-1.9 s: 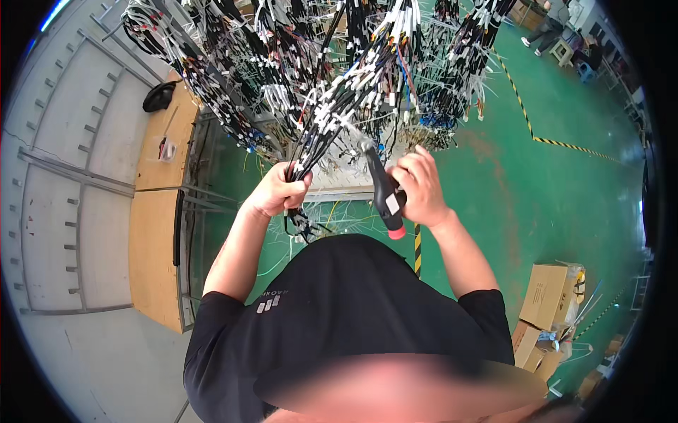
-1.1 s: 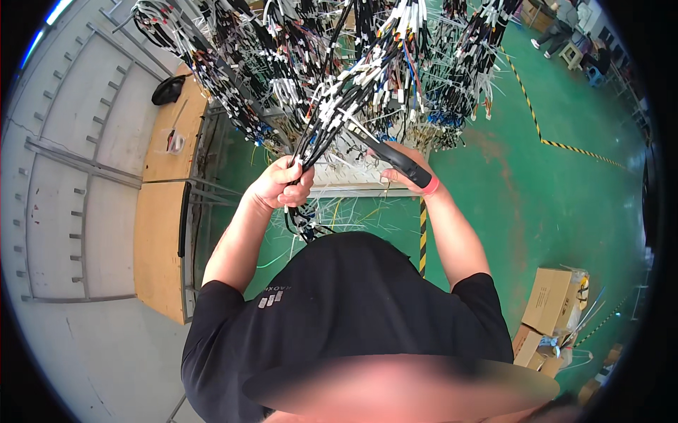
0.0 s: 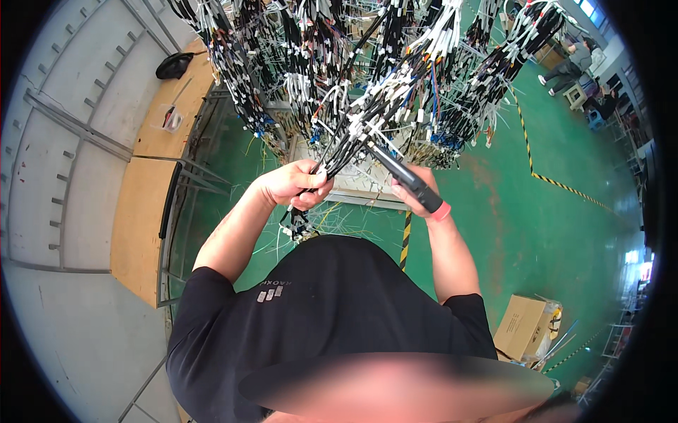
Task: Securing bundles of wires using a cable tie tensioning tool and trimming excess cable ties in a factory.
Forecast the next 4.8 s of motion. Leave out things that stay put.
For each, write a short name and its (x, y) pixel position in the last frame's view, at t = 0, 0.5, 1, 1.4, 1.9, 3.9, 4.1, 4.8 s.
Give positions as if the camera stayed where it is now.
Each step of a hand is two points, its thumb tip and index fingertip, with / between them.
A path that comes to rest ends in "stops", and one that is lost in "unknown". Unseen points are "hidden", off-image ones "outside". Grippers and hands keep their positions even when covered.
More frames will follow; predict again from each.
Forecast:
black cable tie gun with red cap: (410, 182) (386, 204) (417, 199) (410, 193) (404, 197) (376, 214) (409, 187) (391, 192)
black wire bundle with white labels: (360, 127) (354, 128) (354, 131) (356, 129) (355, 129) (350, 125) (345, 119) (344, 122)
left hand: (325, 174)/(317, 193) (337, 185)/(322, 178) (333, 174)/(330, 186) (323, 160)/(327, 184) (324, 163)/(328, 186) (338, 170)/(327, 167) (321, 157)/(313, 165) (312, 152)/(320, 163)
right hand: (392, 190)/(394, 184) (400, 195)/(396, 182) (404, 204)/(402, 179) (394, 208)/(384, 184) (392, 208)/(384, 186) (384, 206)/(383, 190) (394, 193)/(397, 174) (375, 202)/(371, 181)

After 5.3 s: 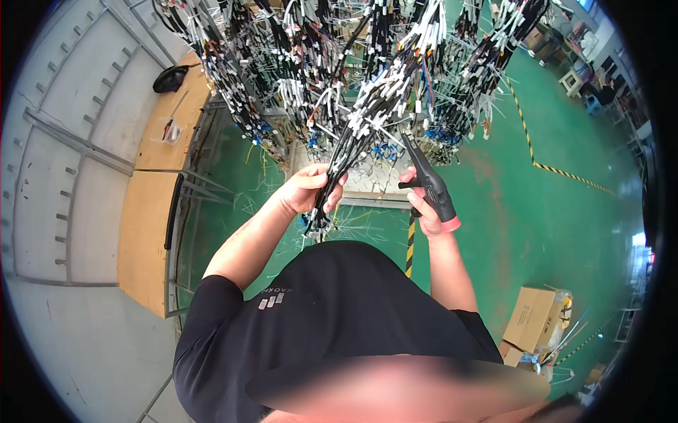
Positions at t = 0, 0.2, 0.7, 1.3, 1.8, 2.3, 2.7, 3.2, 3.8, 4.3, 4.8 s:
black cable tie gun with red cap: (431, 185) (444, 188) (441, 167) (426, 137) (437, 159) (423, 186) (417, 186) (422, 199) (400, 171) (399, 174) (410, 177)
black wire bundle with white labels: (358, 129) (352, 125) (346, 126) (345, 127) (347, 130) (376, 131) (381, 133) (352, 124) stops
left hand: (323, 175)/(342, 179) (337, 174)/(330, 175) (328, 172)/(327, 177) (332, 172)/(330, 177) (337, 174)/(333, 177) (369, 190)/(369, 180) (375, 194)/(365, 177) (335, 174)/(332, 175) (312, 169)/(310, 180) (312, 173)/(311, 182) (316, 175)/(316, 186)
right hand: (410, 196)/(411, 170) (422, 198)/(429, 176) (420, 174)/(425, 157) (405, 140)/(411, 128) (423, 178)/(419, 161) (405, 200)/(401, 175) (394, 198)/(393, 174) (398, 209)/(403, 180) (380, 183)/(379, 156) (377, 186)/(373, 155) (390, 183)/(390, 178)

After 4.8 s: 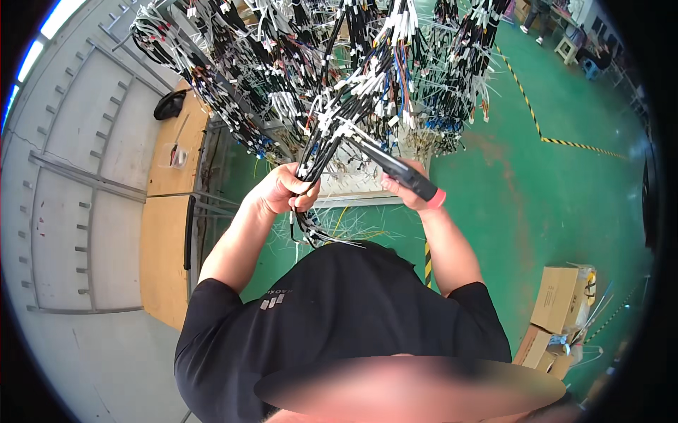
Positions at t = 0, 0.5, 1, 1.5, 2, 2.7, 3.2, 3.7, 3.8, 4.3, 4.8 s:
black cable tie gun with red cap: (404, 173) (408, 176) (397, 189) (378, 176) (443, 140) (418, 228) (420, 228) (409, 237) (407, 239) (398, 240) (405, 225)
black wire bundle with white labels: (332, 127) (336, 124) (342, 124) (345, 132) (360, 139) (360, 132) (360, 131) (358, 132) (356, 133) (353, 136) (364, 140)
left hand: (305, 184)/(307, 195) (312, 181)/(312, 193) (324, 174)/(323, 184) (343, 185)/(339, 182) (352, 211)/(364, 198) (361, 193)/(355, 193) (360, 193)/(356, 194) (356, 197)/(354, 197) (354, 197)/(351, 198) (351, 196)/(347, 199) (371, 204)/(367, 195)
right hand: (384, 182)/(384, 177) (388, 188)/(391, 178) (386, 196)/(386, 178) (360, 204)/(352, 175) (401, 154)/(409, 125) (413, 233)/(409, 214) (418, 231)/(412, 212) (410, 238)/(407, 225) (409, 241)/(408, 229) (404, 237)/(410, 232) (418, 221)/(416, 204)

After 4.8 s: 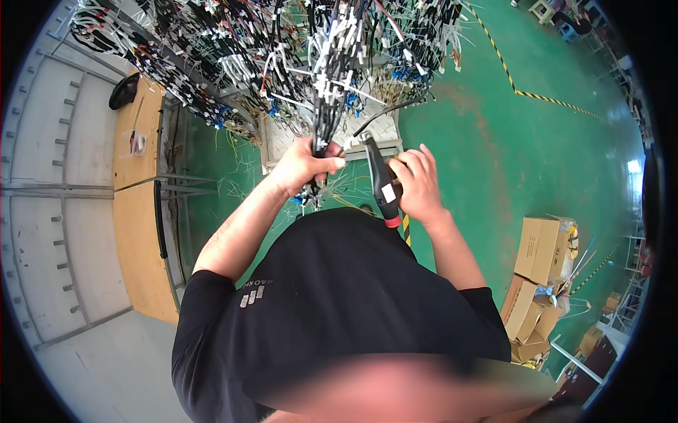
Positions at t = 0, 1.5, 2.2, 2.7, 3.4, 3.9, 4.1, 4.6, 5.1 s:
black cable tie gun with red cap: (382, 184) (514, 100) (434, 184) (430, 184) (428, 187) (427, 189) (422, 194) (475, 187) (473, 140)
black wire bundle with white labels: (328, 95) (341, 86) (334, 91) (335, 93) (337, 93) (338, 93) (338, 93) (342, 92) (326, 87)
left hand: (343, 164)/(337, 155) (344, 157)/(345, 151) (342, 152)/(337, 154) (344, 155)/(338, 156) (350, 160)/(345, 161) (349, 157)/(344, 157) (348, 153)/(344, 155) (354, 152)/(350, 153) (333, 151)/(338, 142)
right hand: (397, 180)/(393, 161) (479, 121)/(480, 80) (416, 197)/(413, 171) (412, 198)/(410, 171) (415, 195)/(421, 183) (414, 195)/(425, 190) (417, 197)/(420, 179) (440, 197)/(445, 169) (442, 162)/(438, 132)

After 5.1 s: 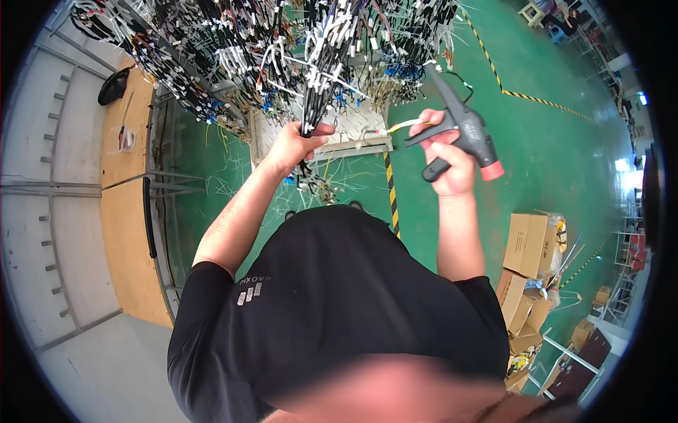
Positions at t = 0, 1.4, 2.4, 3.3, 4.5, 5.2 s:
black cable tie gun with red cap: (466, 127) (395, 155) (385, 138) (389, 128) (504, 101) (390, 145)
black wire bundle with white labels: (321, 79) (320, 97) (334, 90) (327, 84) (279, 58) (349, 73)
left hand: (328, 142)/(332, 134) (317, 159)/(315, 150) (328, 154)/(334, 142) (339, 148)/(334, 149) (261, 115)/(254, 119) (362, 146)/(355, 142)
right hand: (437, 148)/(433, 120) (376, 182)/(363, 156) (357, 163)/(357, 123) (369, 156)/(357, 128) (488, 132)/(483, 100) (378, 175)/(365, 135)

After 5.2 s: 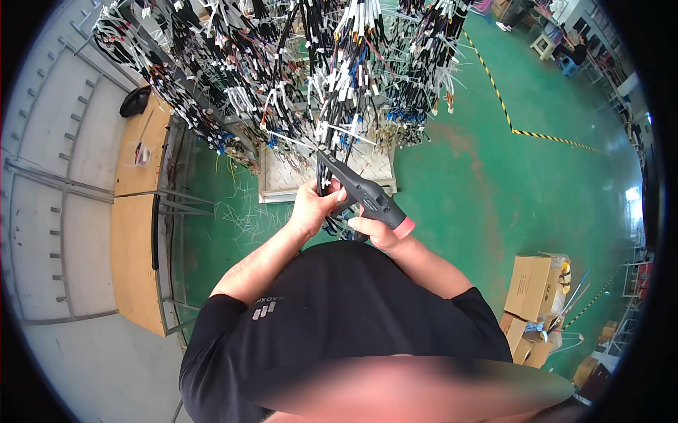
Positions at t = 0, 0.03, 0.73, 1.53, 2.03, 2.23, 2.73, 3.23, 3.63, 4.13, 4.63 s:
black cable tie gun with red cap: (367, 195) (369, 194) (379, 154) (354, 152) (364, 172) (370, 176) (361, 178) (442, 123) (420, 119) (395, 196) (374, 214)
black wire bundle with white labels: (337, 122) (337, 121) (291, 120) (289, 119) (287, 123) (294, 123) (306, 124) (299, 119) (320, 121) (299, 123) (301, 123)
left hand: (345, 193)/(339, 189) (344, 192)/(338, 189) (279, 175)/(275, 193) (262, 179)/(259, 206) (266, 180)/(261, 204) (275, 173)/(276, 192) (306, 183)/(314, 178) (301, 187)/(306, 172) (326, 188)/(320, 181) (299, 177)/(301, 179) (300, 175)/(302, 178)
right hand: (353, 222)/(344, 184) (353, 221)/(344, 183) (360, 168)/(353, 143) (337, 170)/(321, 145) (342, 188)/(341, 172) (357, 183)/(356, 153) (344, 211)/(328, 184) (397, 142)/(403, 104) (362, 130)/(380, 90) (383, 207)/(375, 183) (363, 222)/(358, 198)

